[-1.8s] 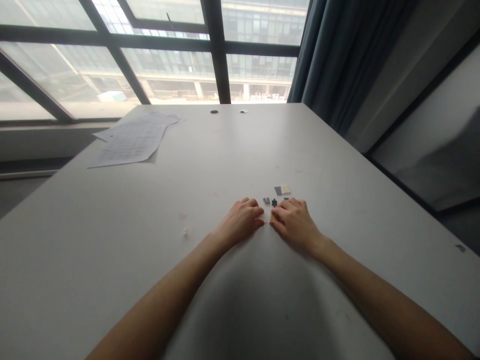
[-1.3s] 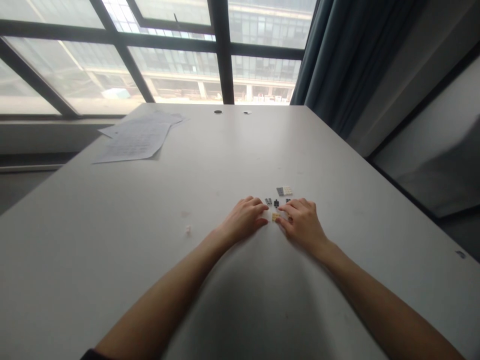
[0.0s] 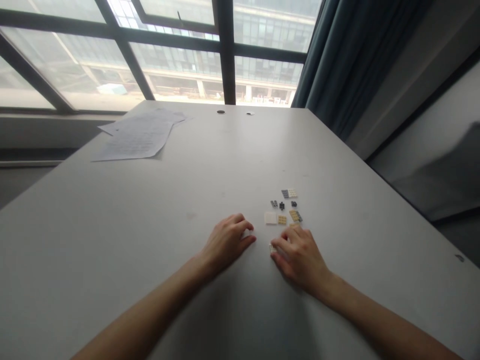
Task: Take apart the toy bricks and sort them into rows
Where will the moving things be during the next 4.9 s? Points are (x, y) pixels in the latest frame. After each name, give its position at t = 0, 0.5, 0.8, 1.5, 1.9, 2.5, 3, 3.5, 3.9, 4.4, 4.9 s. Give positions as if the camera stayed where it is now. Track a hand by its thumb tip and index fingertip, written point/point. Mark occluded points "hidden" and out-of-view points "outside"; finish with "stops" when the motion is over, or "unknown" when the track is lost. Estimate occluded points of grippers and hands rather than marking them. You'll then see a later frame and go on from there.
pile of small toy bricks: (286, 208) (286, 208) (286, 208) (286, 208) (286, 208) (286, 208) (286, 208) (286, 208) (286, 213) (250, 202) (151, 229)
small white brick: (270, 244) (274, 241) (276, 238) (282, 233) (282, 233) (282, 233) (282, 233) (282, 233) hidden hidden hidden
left hand: (252, 236)/(252, 232) (266, 202)/(263, 199) (266, 198)/(266, 196) (142, 224)/(144, 219) (126, 275)/(83, 226) unknown
right hand: (273, 251)/(273, 248) (280, 242)/(280, 240) (281, 232)/(280, 229) (314, 210)/(311, 212) (354, 234)/(342, 185) (267, 332)/(242, 266) (265, 331)/(242, 265) (275, 262)/(276, 268) (280, 227)/(291, 199) (246, 202)/(248, 192) (150, 225)/(157, 212)

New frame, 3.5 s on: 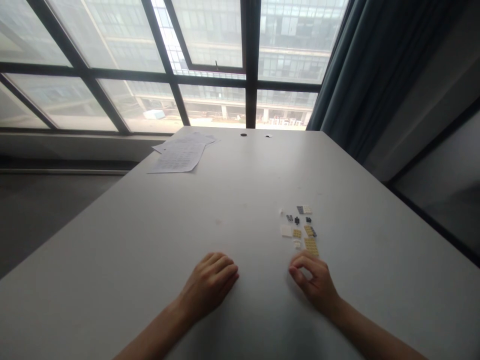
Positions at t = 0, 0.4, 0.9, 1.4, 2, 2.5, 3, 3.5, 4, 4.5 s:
pile of small toy bricks: (301, 227) (302, 226) (270, 213) (192, 228) (202, 220) (193, 213) (197, 211) (188, 217) stops
left hand: (237, 276)/(240, 272) (300, 253)/(291, 213) (269, 218)/(270, 205) (205, 239)/(196, 217) (201, 225)/(203, 211) (206, 232)/(193, 206) (202, 219)/(198, 205) (120, 231)/(141, 204) (249, 307)/(255, 244) (249, 311)/(256, 250)
right hand: (292, 269)/(293, 276) (297, 240)/(307, 214) (265, 214)/(267, 205) (189, 225)/(193, 216) (196, 231)/(208, 208) (194, 217)/(196, 201) (202, 219)/(201, 207) (269, 202)/(260, 192) (292, 315)/(273, 256) (289, 312)/(272, 258)

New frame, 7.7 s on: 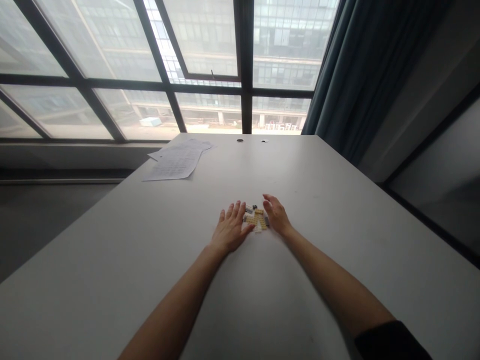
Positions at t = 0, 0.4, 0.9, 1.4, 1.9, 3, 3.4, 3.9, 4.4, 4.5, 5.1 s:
small grey plate: hidden hidden (239, 213) (235, 219) (223, 236) (226, 238) stops
left hand: (251, 225)/(244, 204) (248, 250)/(249, 227) (240, 220)/(242, 208) (235, 220)/(238, 217) (223, 238)/(226, 234) (227, 240)/(227, 236) stops
right hand: (261, 204)/(259, 196) (260, 250)/(257, 227) (264, 241)/(262, 220) (264, 241)/(261, 224) (265, 239)/(262, 225) (255, 249)/(251, 227) (248, 221)/(245, 215) (244, 222)/(241, 219) (231, 241)/(230, 236) stops

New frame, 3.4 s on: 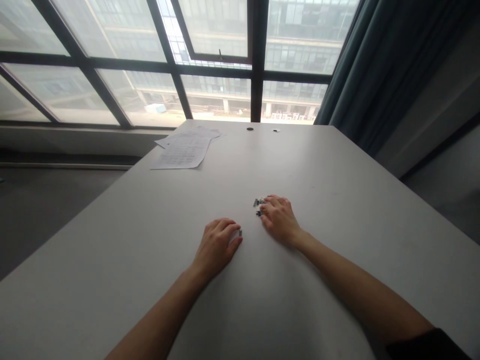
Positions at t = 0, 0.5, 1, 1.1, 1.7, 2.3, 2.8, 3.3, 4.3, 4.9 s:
left hand: (240, 237)/(241, 229) (240, 237)/(242, 231) (241, 238)/(242, 231) (241, 238)/(242, 231) (240, 237)/(243, 231) (240, 237)/(243, 231) (240, 237)/(242, 231) (240, 237)/(242, 231) (247, 222)/(249, 210) (252, 206)/(254, 200)
right hand: (263, 216)/(260, 210) (259, 218)/(256, 214) (246, 237)/(244, 231) (245, 237)/(243, 231) (247, 237)/(244, 231) (247, 236)/(244, 231) (247, 237)/(243, 231) (247, 237)/(244, 231) (284, 225)/(283, 217) (284, 224)/(282, 217)

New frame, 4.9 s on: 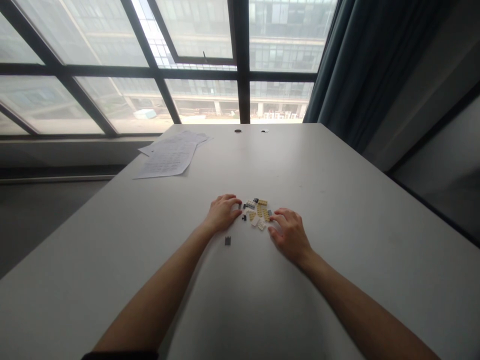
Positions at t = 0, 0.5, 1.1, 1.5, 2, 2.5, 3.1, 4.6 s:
narrow grey brick: (241, 206) (241, 242) (241, 240) (241, 241) (242, 241) (242, 241) (235, 211) hidden
narrow grey brick: (270, 213) (270, 213) (271, 214) (256, 232) (247, 241) (245, 241) (278, 213) (276, 213)
grey wedge plate: hidden hidden hidden hidden hidden hidden (250, 206) (258, 226)
left hand: (240, 210)/(242, 204) (241, 246)/(243, 237) (240, 246)/(240, 233) (240, 246)/(242, 236) (241, 246)/(242, 236) (241, 246)/(242, 237) (234, 212)/(234, 208) (255, 229)/(257, 221)
right hand: (271, 227)/(269, 220) (270, 228)/(268, 222) (271, 219)/(268, 209) (259, 236)/(255, 226) (248, 247)/(246, 236) (246, 248)/(245, 237) (278, 213)/(278, 209) (278, 212)/(277, 207)

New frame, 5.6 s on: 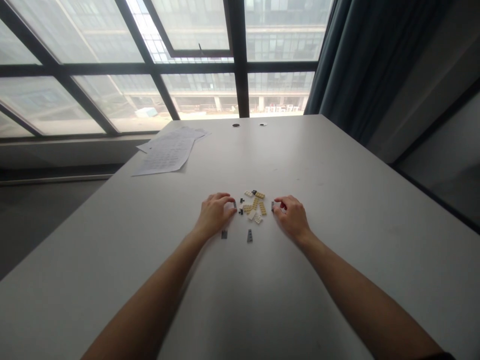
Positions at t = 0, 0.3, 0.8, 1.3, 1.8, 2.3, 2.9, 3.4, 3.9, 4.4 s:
grey wedge plate: (250, 236) (260, 236) (251, 235) stops
left hand: (236, 210)/(237, 204) (258, 240)/(260, 231) (250, 241)/(253, 229) (249, 241)/(253, 230) (247, 240)/(254, 230) (252, 240)/(251, 235) (245, 242)/(248, 233) stops
right hand: (276, 206)/(274, 202) (277, 205)/(274, 203) (263, 240)/(258, 229) (260, 241)/(256, 232) (254, 242)/(253, 233) (254, 238)/(251, 236) (252, 241)/(251, 228) (251, 243)/(249, 235) stops

